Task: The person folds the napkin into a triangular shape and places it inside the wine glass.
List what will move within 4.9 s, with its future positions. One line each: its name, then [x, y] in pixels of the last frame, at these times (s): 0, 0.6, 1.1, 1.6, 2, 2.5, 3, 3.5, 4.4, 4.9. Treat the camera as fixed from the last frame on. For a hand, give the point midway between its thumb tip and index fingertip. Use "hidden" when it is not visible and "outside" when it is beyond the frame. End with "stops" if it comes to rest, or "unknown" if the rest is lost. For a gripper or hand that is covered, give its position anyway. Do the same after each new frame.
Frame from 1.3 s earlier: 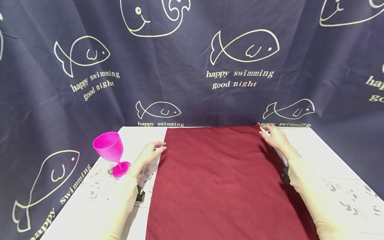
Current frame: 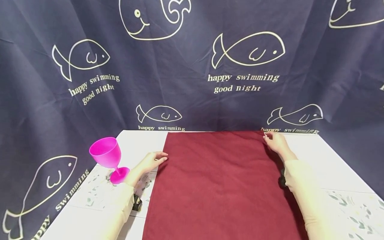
right hand: [269, 135] [266, 139] [267, 138] [265, 141] [265, 143] [265, 143] [265, 140] [265, 144] [268, 137] [268, 129]

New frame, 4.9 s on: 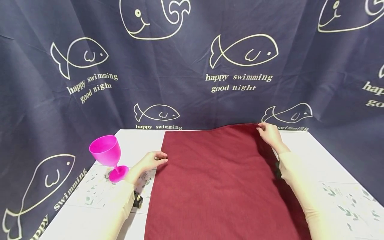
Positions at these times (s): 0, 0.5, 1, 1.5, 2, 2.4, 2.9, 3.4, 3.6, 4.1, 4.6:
dark red cloth napkin: [217, 178] [217, 179] [216, 181] [216, 181] [216, 182] [216, 183] stops
right hand: [263, 127] [259, 128] [258, 133] [254, 136] [249, 139] [245, 143] [237, 149] [233, 154] [231, 155] [227, 162] [223, 169]

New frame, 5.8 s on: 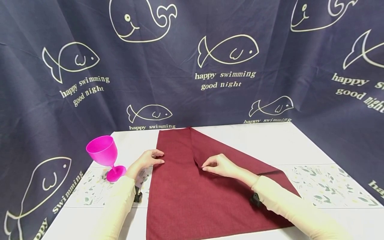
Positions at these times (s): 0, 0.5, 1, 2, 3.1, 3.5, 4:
right hand: [207, 170] [206, 173] [205, 175] [206, 178] [221, 178] [232, 179] [246, 178]

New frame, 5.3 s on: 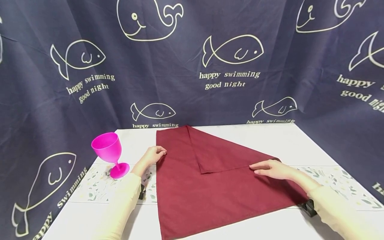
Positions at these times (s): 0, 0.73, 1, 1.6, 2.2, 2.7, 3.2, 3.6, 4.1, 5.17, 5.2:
dark red cloth napkin: [213, 173] [211, 170] [211, 170] [211, 170] [208, 169] [207, 168] [206, 167] stops
left hand: [169, 152] [166, 153] [166, 153] [169, 151] [165, 153] [168, 153] [170, 154] [171, 158] [171, 159] [174, 159] [174, 159]
right hand: [257, 170] [252, 159] [252, 158] [251, 170] [248, 161] [245, 158] [244, 166] [244, 166] [242, 161] stops

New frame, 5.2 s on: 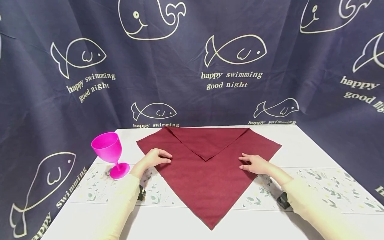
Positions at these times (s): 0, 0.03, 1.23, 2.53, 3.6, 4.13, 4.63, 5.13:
right hand: [244, 163] [243, 164] [242, 157] [241, 154] [217, 150] [209, 151] [208, 153] [207, 155]

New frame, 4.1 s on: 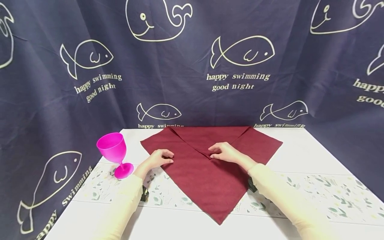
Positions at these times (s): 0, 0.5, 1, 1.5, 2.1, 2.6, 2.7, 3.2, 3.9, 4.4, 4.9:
right hand: [214, 154] [212, 155] [212, 158] [213, 160] [214, 160] [215, 159] [215, 159] [215, 157] [214, 157] [214, 159] [213, 162]

